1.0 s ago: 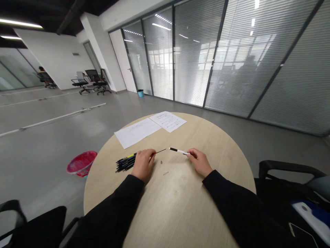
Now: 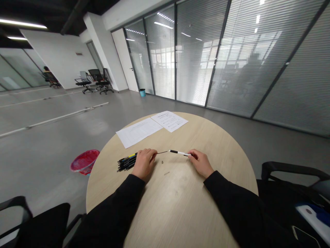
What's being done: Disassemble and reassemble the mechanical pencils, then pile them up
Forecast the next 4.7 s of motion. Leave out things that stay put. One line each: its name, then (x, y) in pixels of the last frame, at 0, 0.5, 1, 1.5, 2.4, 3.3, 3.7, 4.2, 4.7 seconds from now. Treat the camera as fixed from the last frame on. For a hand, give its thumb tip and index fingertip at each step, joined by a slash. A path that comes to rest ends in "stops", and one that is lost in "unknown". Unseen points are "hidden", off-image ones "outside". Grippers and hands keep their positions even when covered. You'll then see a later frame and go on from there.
white pen barrel with black grip: (180, 153) (177, 160) (177, 159) (177, 160) (181, 155) (181, 155) (181, 154) (178, 158) (178, 159)
small spring: (167, 174) (167, 174) (167, 174) (167, 174) hidden hidden hidden (161, 159) (163, 159)
left hand: (156, 155)/(157, 156) (164, 159)/(166, 160) (162, 159)/(163, 159) (163, 159)/(164, 162) (169, 169)/(168, 169) (166, 169)/(165, 174) (163, 164)/(164, 166) (160, 159)/(160, 159) (161, 159)/(161, 160)
right hand: (189, 156)/(187, 156) (186, 162)/(182, 161) (187, 162)/(183, 162) (187, 162)/(183, 161) (190, 159)/(186, 158) (190, 159)/(186, 158) (190, 159)/(187, 158) (189, 161)/(185, 160) (188, 161)/(184, 161)

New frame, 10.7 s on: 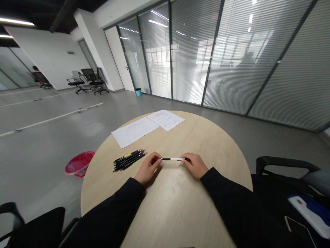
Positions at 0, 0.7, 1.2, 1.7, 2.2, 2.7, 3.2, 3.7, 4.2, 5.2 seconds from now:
left hand: (162, 160)/(161, 161) (160, 156)/(159, 167) (164, 161)/(161, 163) (162, 159)/(158, 168) (161, 157)/(159, 168) (161, 158)/(160, 164) (163, 160)/(160, 166) stops

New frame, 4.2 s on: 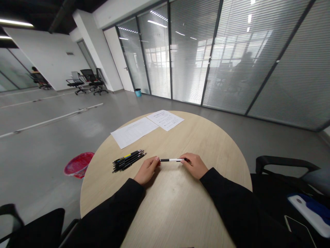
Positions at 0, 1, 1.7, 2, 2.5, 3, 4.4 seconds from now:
left hand: (160, 158)/(159, 167) (162, 160)/(158, 168) (160, 156)/(160, 163) (163, 159)/(164, 158) (166, 156)/(168, 155) (168, 158)/(171, 155) (168, 159)/(172, 158)
right hand: (181, 161)/(179, 161) (181, 162)/(179, 162) (178, 164)/(177, 165) (176, 168)/(174, 168) (170, 176)/(165, 168) (168, 176)/(167, 179) (168, 179)/(166, 180)

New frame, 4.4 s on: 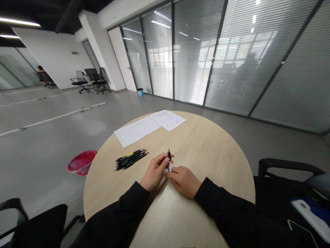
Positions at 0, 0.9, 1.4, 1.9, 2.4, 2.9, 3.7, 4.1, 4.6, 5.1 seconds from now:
white pen barrel with black grip: (170, 162) (169, 162) (166, 160) (167, 158) (171, 157) (183, 151) (200, 141) stops
left hand: (171, 159)/(174, 157) (171, 158)/(174, 158) (166, 156)/(166, 155) (162, 155)/(161, 156) (162, 155)/(161, 156) (160, 157)/(160, 156) (166, 164)/(167, 167) (164, 163)/(164, 166) (164, 164)/(165, 167) (148, 154)/(148, 154)
right hand: (170, 178)/(168, 179) (170, 178)/(168, 179) (171, 176)/(168, 176) (179, 166)/(176, 167) (183, 161)/(181, 161) (192, 154)/(190, 155) (207, 145)/(207, 146) (207, 147)/(206, 146) (207, 147)/(205, 144) (194, 152)/(193, 151)

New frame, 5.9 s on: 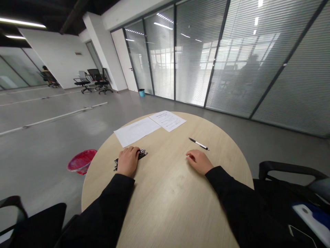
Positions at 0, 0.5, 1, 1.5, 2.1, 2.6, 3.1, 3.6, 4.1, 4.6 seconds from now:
black mechanical pencil: hidden (149, 152) (165, 162) (169, 161) (169, 158) (170, 157) stops
left hand: (139, 152)/(140, 152) (151, 155)/(153, 151) (163, 158)/(165, 157) (164, 161)/(163, 161) (162, 159)/(161, 159) (161, 159)/(160, 159) (159, 158)/(157, 158) stops
right hand: (189, 157)/(187, 157) (187, 158)/(185, 158) (170, 168)/(168, 159) (174, 163)/(172, 165) (181, 159)/(178, 159) (183, 157)/(181, 155) (184, 155)/(183, 154) stops

